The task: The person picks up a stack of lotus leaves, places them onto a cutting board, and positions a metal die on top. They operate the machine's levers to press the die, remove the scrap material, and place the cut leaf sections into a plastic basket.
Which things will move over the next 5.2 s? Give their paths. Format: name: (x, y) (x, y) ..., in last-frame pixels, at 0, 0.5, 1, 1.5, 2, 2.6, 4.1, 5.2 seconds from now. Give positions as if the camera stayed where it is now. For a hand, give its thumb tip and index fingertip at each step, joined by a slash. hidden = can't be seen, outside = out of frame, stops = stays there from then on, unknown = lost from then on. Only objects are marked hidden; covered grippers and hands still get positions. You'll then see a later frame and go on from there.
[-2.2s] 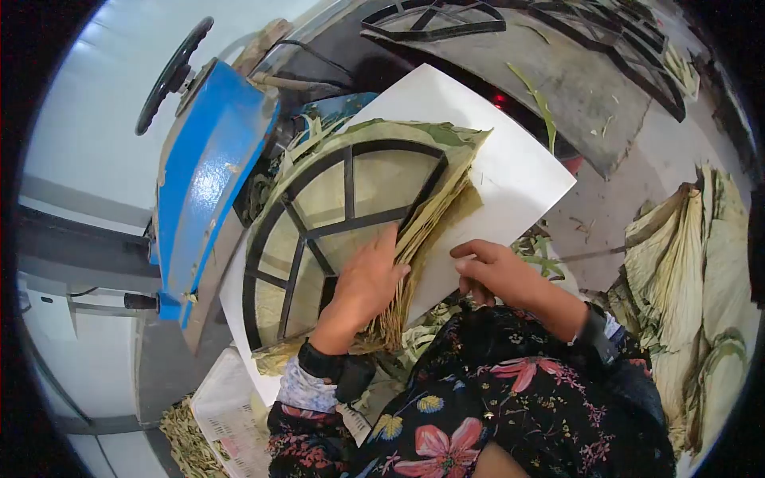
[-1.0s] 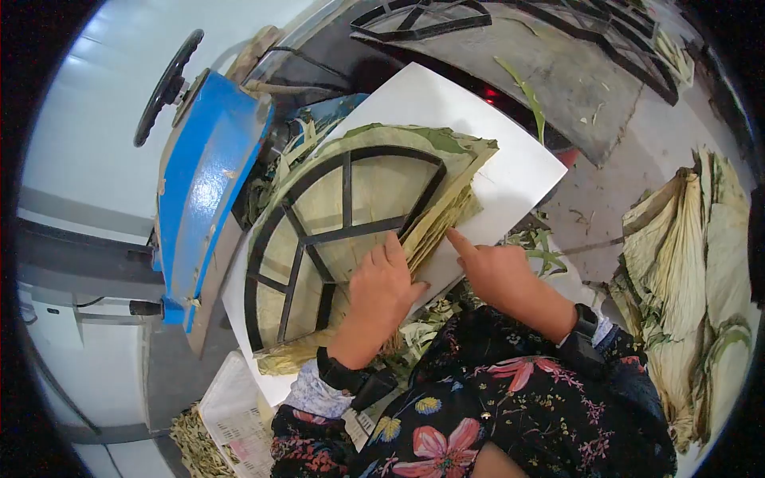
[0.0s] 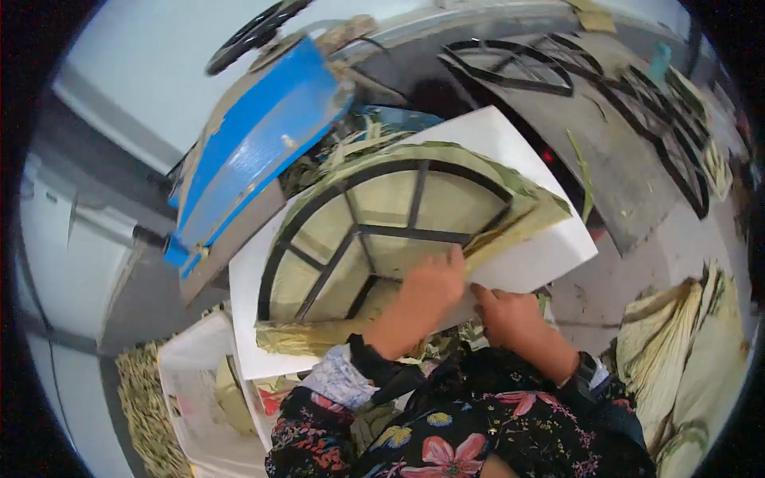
fan-shaped black metal die: (377, 233) (377, 233) (377, 233) (377, 233) (377, 233) (355, 247) (359, 248) (437, 209)
blue swing-arm press head: (257, 149) (257, 149) (247, 163) (213, 196) (213, 196) (213, 196) (213, 196) (254, 162)
stack of dried lotus leaves: (400, 245) (371, 261) (383, 260) (366, 271) (363, 269) (353, 277) (344, 279) (382, 263)
left hand: (445, 278)/(450, 247) (234, 294)/(226, 278) (159, 245)/(153, 244) (331, 368)/(326, 350) (342, 361)/(329, 342) (268, 335)/(280, 335) (267, 343)/(276, 342) (142, 221)/(144, 227)
right hand: (483, 309)/(479, 288) (389, 361)/(365, 335) (397, 347)/(379, 343) (388, 349)/(377, 336) (394, 354)/(385, 344) (403, 286)/(382, 255) (404, 240)/(400, 231) (398, 357)/(390, 339)

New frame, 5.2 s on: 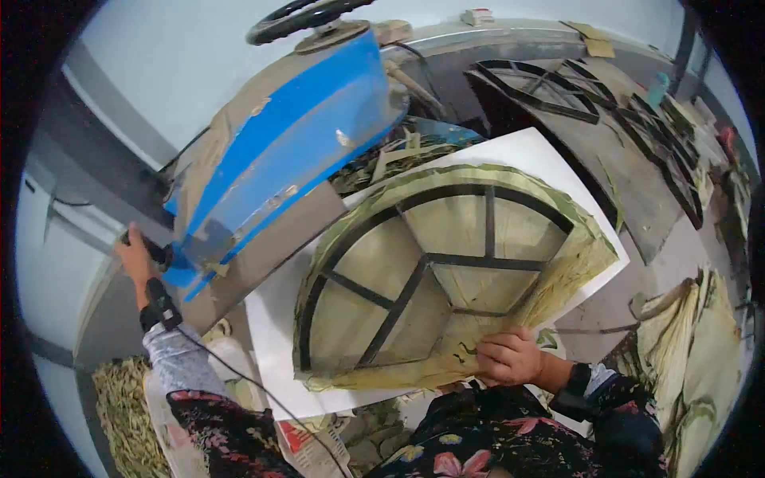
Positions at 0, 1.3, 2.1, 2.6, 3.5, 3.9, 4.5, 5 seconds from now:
blue swing-arm press head: (281, 161) (369, 225) (374, 223) (407, 209) (443, 178) (450, 176) (382, 207) (296, 206)
stack of dried lotus leaves: (442, 281) (615, 254) (615, 254) (615, 254) (615, 254) (615, 254) (615, 254) (482, 269)
left hand: (133, 224)/(135, 232) (172, 339)/(176, 317) (198, 345)/(197, 323) (252, 387)/(260, 333) (543, 283)/(534, 251) (544, 280)/(543, 252) (216, 384)/(231, 339) (259, 352)/(194, 344)
right hand: (482, 377)/(479, 359) (485, 322)/(455, 351) (461, 326)/(439, 349) (626, 224)/(578, 245) (640, 128)/(629, 145) (633, 134)/(624, 152) (590, 300)/(565, 247) (551, 203)/(568, 190)

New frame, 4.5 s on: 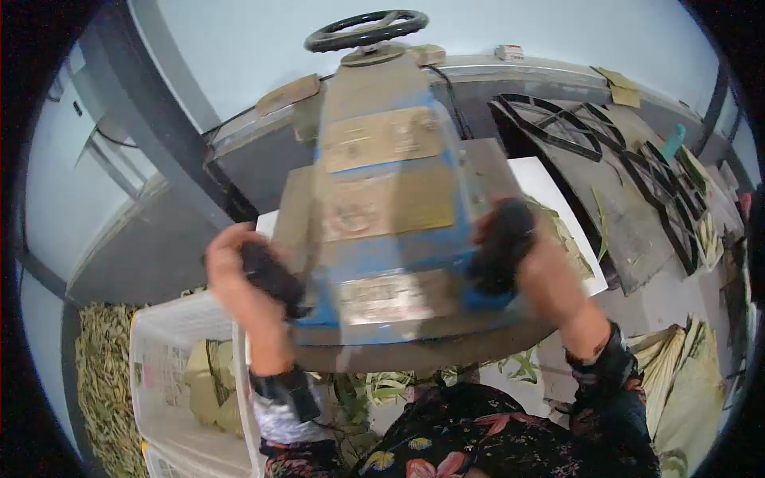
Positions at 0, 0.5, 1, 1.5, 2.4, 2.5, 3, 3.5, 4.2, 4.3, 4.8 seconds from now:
fan-shaped black metal die: (534, 217) (534, 217) (534, 217) (534, 217) (411, 253) (412, 263) (416, 250) (591, 214) (571, 167) stops
blue swing-arm press head: (385, 197) (317, 187) (304, 145) stops
stack of dried lotus leaves: (562, 245) (464, 272) (416, 267) (411, 256) (411, 256) (411, 256) (411, 256) (441, 274) (351, 275) (348, 296) (356, 297)
left hand: (222, 250)/(242, 233) (254, 272)/(205, 255) (417, 340)/(424, 316) (323, 432)/(308, 412) (383, 288)/(402, 263) (381, 293)/(404, 275) (474, 354)/(501, 325) (484, 334)/(483, 307) (337, 329)/(330, 315) (335, 343)/(331, 334) (354, 382)/(360, 370)
right hand: (517, 259)/(501, 217) (534, 221)/(554, 213) (532, 218)/(536, 219) (467, 371)/(446, 339) (442, 264)/(442, 253) (445, 271)/(444, 262) (479, 269)/(484, 254) (630, 237)/(635, 234) (552, 218)/(551, 200) (498, 223)/(493, 201) (343, 265)/(345, 244)

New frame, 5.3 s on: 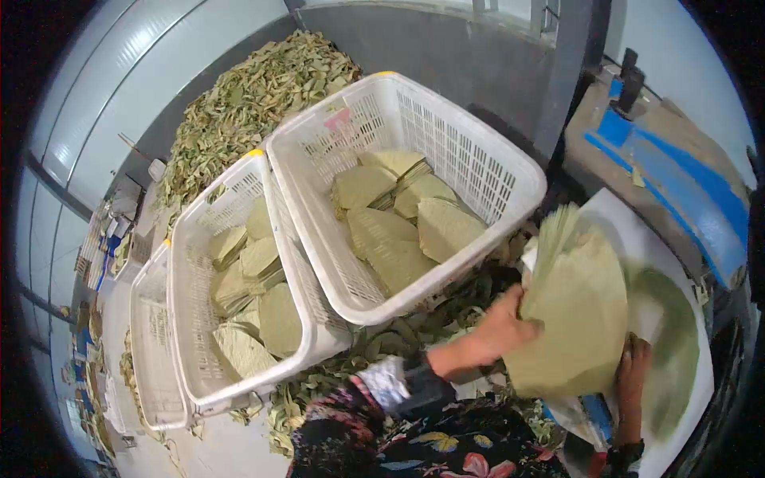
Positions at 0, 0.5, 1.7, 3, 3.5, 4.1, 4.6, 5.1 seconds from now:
stack of dried lotus leaves: (571, 311) (412, 143) hidden hidden hidden hidden hidden hidden
left hand: (541, 324)/(534, 291) (382, 158)/(377, 145) outside outside outside outside outside outside
right hand: (625, 353)/(633, 336) (624, 355)/(636, 339) outside unknown

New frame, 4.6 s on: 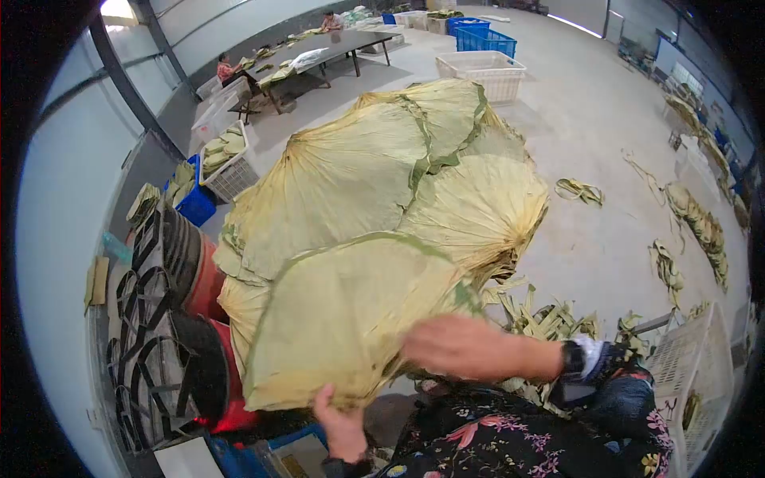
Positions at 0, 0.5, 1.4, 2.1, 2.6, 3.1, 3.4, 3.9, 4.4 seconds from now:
stack of green-rimmed lotus leaves: (353, 317) (305, 374) (314, 386) (326, 380) (325, 377) (316, 383) (256, 407) (111, 438) hidden
bunch of pale folded lotus leaves: (476, 215) (462, 225) (326, 385) hidden hidden hidden hidden hidden hidden
bunch of grey-green folded lotus leaves: hidden hidden (455, 233) (435, 191) (435, 129) (441, 203) (398, 228) hidden hidden
left hand: (331, 386)/(332, 370) (296, 441)/(289, 419) (316, 445)/(317, 427) (313, 442)/(314, 426) (315, 442)/(317, 427) (319, 444)/(318, 428) (295, 460)/(288, 450) outside unknown
right hand: (440, 357)/(416, 340) (524, 224)/(515, 217) (398, 392)/(368, 385) (507, 175)/(503, 164) (519, 157)/(508, 145) (500, 230)/(502, 200) (397, 438)/(381, 423) (210, 456)/(199, 456) outside

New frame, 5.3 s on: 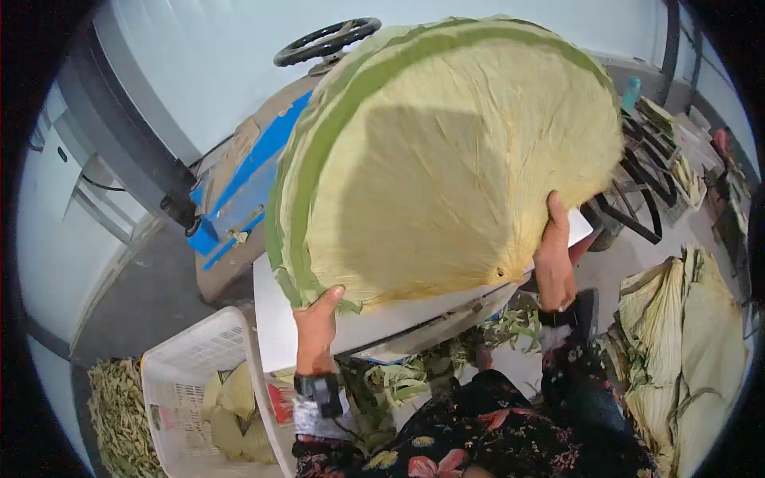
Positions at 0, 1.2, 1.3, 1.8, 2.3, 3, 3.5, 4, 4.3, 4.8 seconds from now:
stack of green-rimmed lotus leaves: (442, 167) (439, 190) (429, 176) (422, 186) (403, 237) (413, 223) (431, 221) (424, 216) (412, 223) (379, 243)
cross-braced black metal die: hidden (629, 144) (629, 144) (629, 144) (629, 144) (629, 144) (627, 148) (620, 146) (601, 137) (402, 219)
left hand: (342, 290)/(323, 266) (357, 284)/(343, 269) (354, 283)/(339, 268) (329, 285)/(315, 267) (317, 280)/(303, 270) (443, 300)/(428, 273) (442, 302)/(427, 275) (444, 300)/(431, 272) (443, 298)/(429, 272) (446, 305)/(428, 279)
right hand: (550, 197)/(536, 183) (529, 191)/(508, 182) (527, 189)/(508, 181) (532, 193)/(515, 182) (480, 226)/(481, 213) (502, 226)/(503, 214) (636, 164)/(643, 154) (636, 161)/(633, 153) (632, 146)/(630, 139) (468, 224)/(445, 218)

